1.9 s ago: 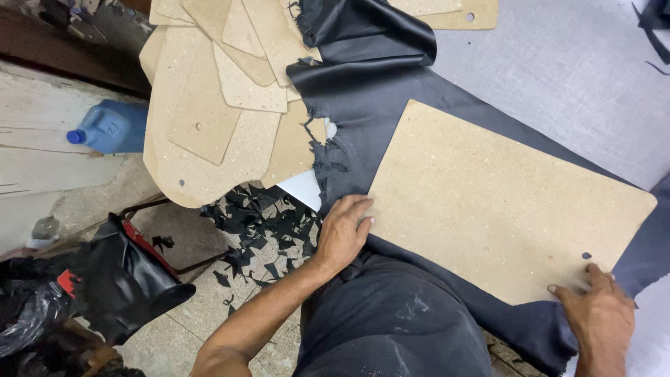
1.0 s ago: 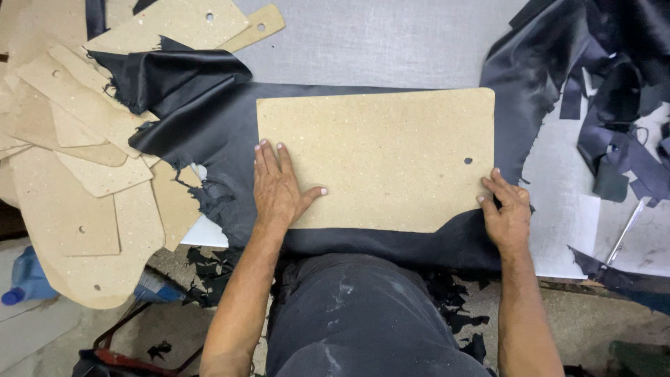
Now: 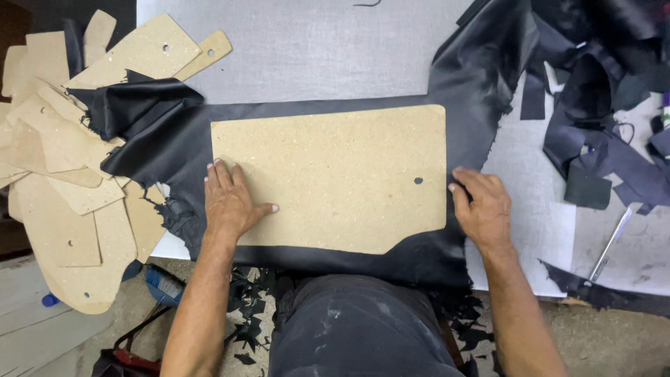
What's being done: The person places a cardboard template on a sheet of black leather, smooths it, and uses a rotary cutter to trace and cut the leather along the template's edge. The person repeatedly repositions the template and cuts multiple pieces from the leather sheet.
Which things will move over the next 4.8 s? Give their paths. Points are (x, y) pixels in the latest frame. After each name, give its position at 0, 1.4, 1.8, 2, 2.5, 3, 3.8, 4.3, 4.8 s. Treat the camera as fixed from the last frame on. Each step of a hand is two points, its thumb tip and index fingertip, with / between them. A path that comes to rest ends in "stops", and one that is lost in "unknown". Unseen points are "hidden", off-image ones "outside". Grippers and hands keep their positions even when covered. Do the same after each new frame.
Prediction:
large notched cardboard template: (333, 180) (339, 165) (335, 168) (335, 168) (335, 168) (344, 173) (382, 202) (320, 193) (314, 199)
large black leather sheet: (330, 178) (330, 178) (330, 178) (346, 156) (348, 162) (337, 169) (326, 163) (343, 170) (341, 159)
left hand: (277, 209)/(233, 166) (428, 166)/(421, 114) (279, 290)/(287, 279) (249, 268)/(240, 250) (274, 276)/(272, 281) (271, 301)/(280, 285) (274, 309)/(284, 291) (274, 317)/(285, 296) (276, 309)/(286, 289)
right hand: (453, 187)/(455, 173) (472, 203)/(471, 197) (521, 287)/(531, 281) (430, 284)/(433, 276) (378, 282)/(379, 277) (328, 251)/(333, 226) (397, 301)/(407, 282) (350, 280)/(356, 264) (365, 295)/(367, 275)

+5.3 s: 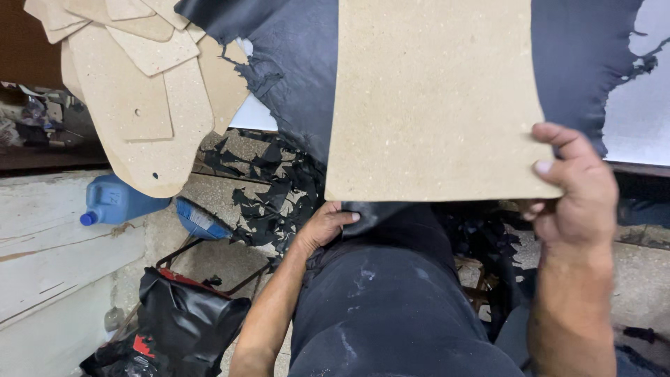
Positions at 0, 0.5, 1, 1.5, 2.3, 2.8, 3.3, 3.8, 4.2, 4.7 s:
large notched cardboard template: (435, 89) (414, 88) (407, 91) (404, 81) (406, 82) (414, 83) (417, 86) (425, 60) (426, 78) (349, 70)
large black leather sheet: (424, 73) (429, 65) (426, 61) (426, 65) (422, 64) (424, 64) (425, 65) (425, 71) (434, 55) (437, 58)
left hand: (357, 219)/(367, 203) (351, 213)/(362, 199) (343, 207)/(355, 202) (344, 200)/(354, 196) (344, 195)/(355, 195) (344, 207)/(323, 173) (351, 190)/(362, 169) (353, 143)/(355, 138) (345, 191)/(363, 168) (265, 148)/(253, 131)
right hand: (540, 161)/(534, 136) (472, 189)/(470, 181) (479, 187)/(483, 172) (469, 210)/(468, 195) (473, 209)/(472, 191) (475, 218)/(473, 198) (470, 225)/(466, 204) (467, 221)/(464, 200) (470, 220)/(465, 199) (463, 217)/(460, 201)

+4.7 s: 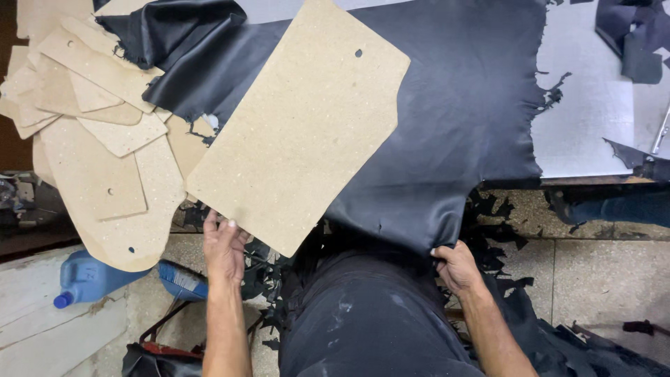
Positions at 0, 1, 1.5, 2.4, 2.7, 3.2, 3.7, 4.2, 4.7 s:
large notched cardboard template: (301, 131) (365, 182) (369, 154) (363, 142) (367, 132) (366, 139) (362, 140) (358, 140) (345, 145)
large black leather sheet: (382, 110) (392, 109) (383, 109) (377, 116) (380, 123) (381, 117) (373, 109) (383, 105) (366, 117)
left hand: (229, 218)/(217, 200) (250, 173)/(239, 151) (326, 165)/(287, 123) (314, 150)/(280, 109) (313, 144)/(276, 108) (316, 147)/(280, 109) (316, 149)/(280, 110) (308, 149)/(271, 110) (300, 157)/(266, 116)
right hand: (434, 252)/(429, 236) (474, 232)/(458, 220) (460, 243)/(450, 221) (464, 240)/(450, 234) (463, 249)/(451, 241) (464, 245)/(452, 234) (461, 234)/(447, 227) (462, 234)/(463, 238) (400, 175)/(427, 147)

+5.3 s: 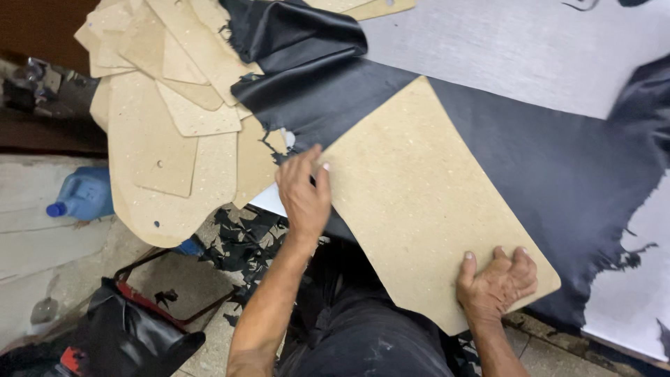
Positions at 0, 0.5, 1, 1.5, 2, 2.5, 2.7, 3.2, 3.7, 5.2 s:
large notched cardboard template: (431, 207) (454, 223) (459, 225) (425, 206) (433, 195) (447, 228) (439, 228) (555, 157) (508, 178) (531, 164)
left hand: (329, 172)/(323, 153) (411, 283)/(417, 269) (424, 307)/(435, 294) (322, 179)/(313, 155) (342, 177)/(324, 144) (350, 213)/(328, 176) (350, 211)/(329, 174) (363, 212)/(339, 178) (397, 199)/(377, 169) (402, 197)/(372, 149)
right hand: (468, 257)/(499, 249) (473, 258)/(502, 254) (479, 257)/(501, 253) (464, 253)/(494, 251) (467, 240)/(496, 234) (509, 249)/(531, 239) (528, 272)/(537, 265) (487, 253)/(478, 247) (483, 265)/(475, 257) (628, 261)/(637, 244)

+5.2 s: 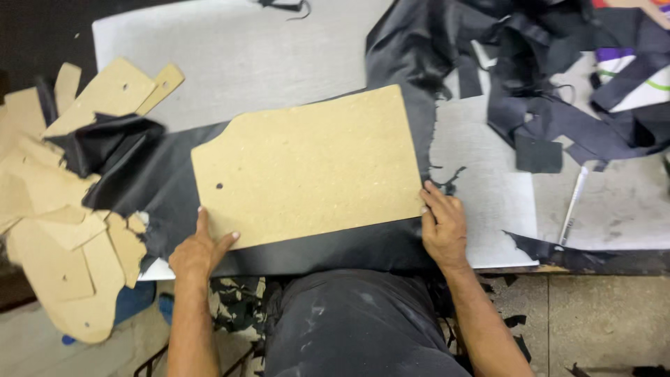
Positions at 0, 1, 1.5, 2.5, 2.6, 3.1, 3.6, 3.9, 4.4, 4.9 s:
large notched cardboard template: (312, 168) (312, 174) (266, 184) (312, 164) (312, 171) (309, 167) (296, 169) (293, 179) (296, 178) (282, 183)
left hand: (237, 237)/(200, 210) (236, 238)/(197, 212) (233, 237)/(195, 210) (236, 233)/(199, 207) (236, 233)/(200, 206) (233, 231)/(198, 203) (395, 208)/(382, 156) (392, 212)/(378, 161) (271, 213)/(257, 188) (210, 263)/(191, 241)
right hand: (427, 211)/(423, 194) (420, 213)/(413, 203) (284, 285)/(271, 268) (417, 205)/(415, 194) (416, 209)/(415, 196) (432, 210)/(434, 194) (427, 204)/(434, 211) (435, 202)/(443, 198) (343, 181)/(363, 153) (344, 188)/(361, 141)

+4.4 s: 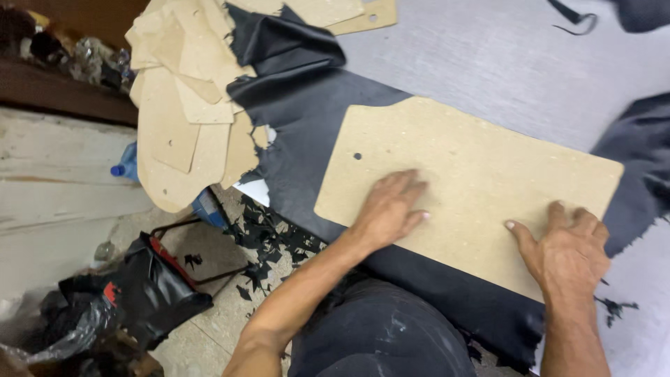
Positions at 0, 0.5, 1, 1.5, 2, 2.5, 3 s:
large notched cardboard template: (466, 194) (447, 188) (446, 179) (476, 184) (477, 189) (474, 184) (453, 185)
left hand: (423, 216)/(422, 182) (327, 221)/(321, 189) (321, 222)/(320, 193) (390, 283)/(391, 240) (380, 268)/(381, 243) (409, 287)/(411, 245) (333, 206)/(319, 180)
right hand: (515, 227)/(556, 211) (500, 228)/(555, 193) (507, 226)/(560, 190) (525, 225)/(570, 191) (526, 226)/(571, 193) (511, 216)/(556, 179) (506, 218)/(553, 182)

